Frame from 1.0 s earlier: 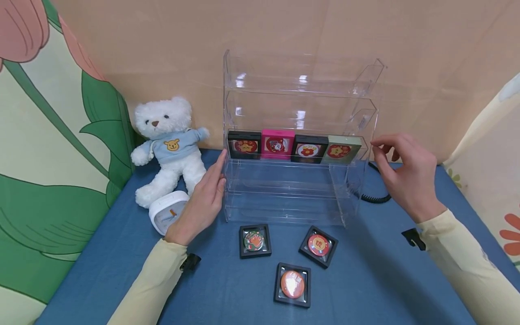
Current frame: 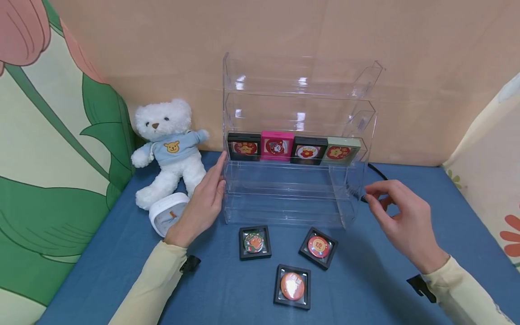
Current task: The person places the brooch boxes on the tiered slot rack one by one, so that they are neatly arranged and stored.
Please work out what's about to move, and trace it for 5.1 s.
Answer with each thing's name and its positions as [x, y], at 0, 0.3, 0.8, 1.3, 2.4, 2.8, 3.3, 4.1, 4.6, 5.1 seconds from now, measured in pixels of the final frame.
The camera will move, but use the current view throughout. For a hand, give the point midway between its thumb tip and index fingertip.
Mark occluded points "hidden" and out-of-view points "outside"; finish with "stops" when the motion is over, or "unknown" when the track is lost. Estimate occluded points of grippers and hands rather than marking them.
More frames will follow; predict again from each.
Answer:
right hand: [363, 196] [352, 217] [338, 233] [329, 245] [322, 253] [323, 253] [324, 254] [327, 250] stops

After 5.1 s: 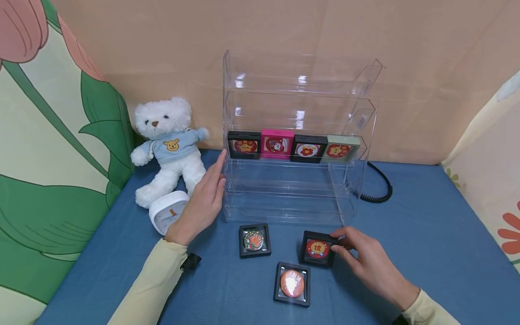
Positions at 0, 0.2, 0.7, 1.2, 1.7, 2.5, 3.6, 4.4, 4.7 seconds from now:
black box with red and yellow brooch: [318, 249] [317, 248] [313, 243] [309, 229] [302, 219] [289, 202] [273, 185] [266, 176] [262, 173]
right hand: [326, 244] [326, 243] [321, 238] [318, 224] [312, 215] [300, 198] [283, 181] [275, 172] [271, 169]

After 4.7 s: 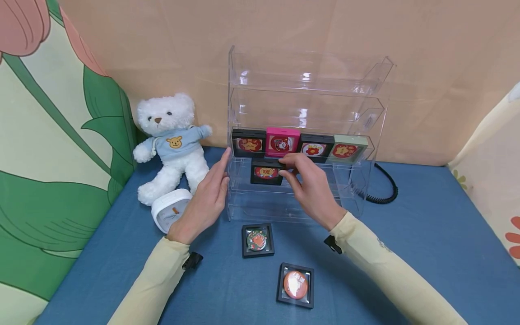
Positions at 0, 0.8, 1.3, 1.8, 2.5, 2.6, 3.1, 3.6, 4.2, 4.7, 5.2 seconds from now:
black box with red and yellow brooch: [266, 172] [254, 175] [250, 176] stops
right hand: [276, 168] [262, 172] [256, 173] [254, 173] [268, 174] [268, 175] [277, 192] [284, 206] [290, 223] [300, 236] [303, 258]

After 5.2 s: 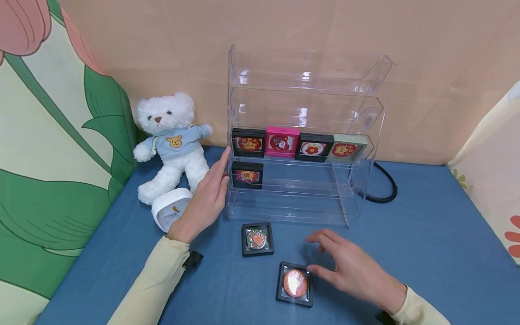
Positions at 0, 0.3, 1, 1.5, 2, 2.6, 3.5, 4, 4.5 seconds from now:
right hand: [302, 257] [301, 270] [300, 286] [299, 288] [300, 290] [303, 290] [304, 284] [304, 285] [304, 280]

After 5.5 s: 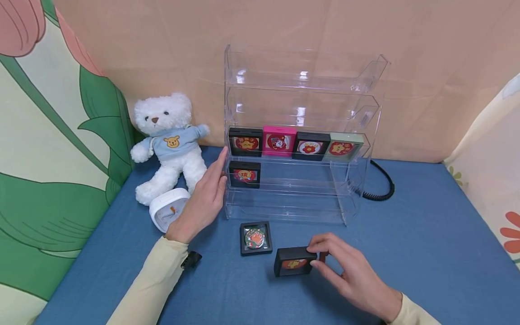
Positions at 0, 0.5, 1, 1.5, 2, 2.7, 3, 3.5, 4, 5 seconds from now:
black box with orange brooch: [293, 262] [294, 251] [293, 231] [290, 218] [286, 207] [284, 193] [283, 186] [281, 177] [279, 172] [276, 176]
right hand: [305, 259] [307, 249] [306, 231] [303, 218] [298, 206] [295, 191] [294, 186] [292, 177] [289, 171] [284, 174]

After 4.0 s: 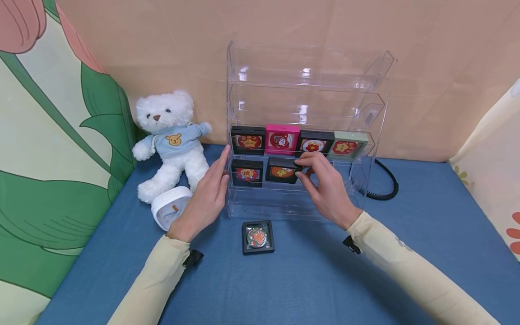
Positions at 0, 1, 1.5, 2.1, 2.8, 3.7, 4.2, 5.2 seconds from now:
right hand: [292, 170] [287, 173] [287, 175] [295, 176] [297, 191] [280, 228] [271, 236] [265, 235]

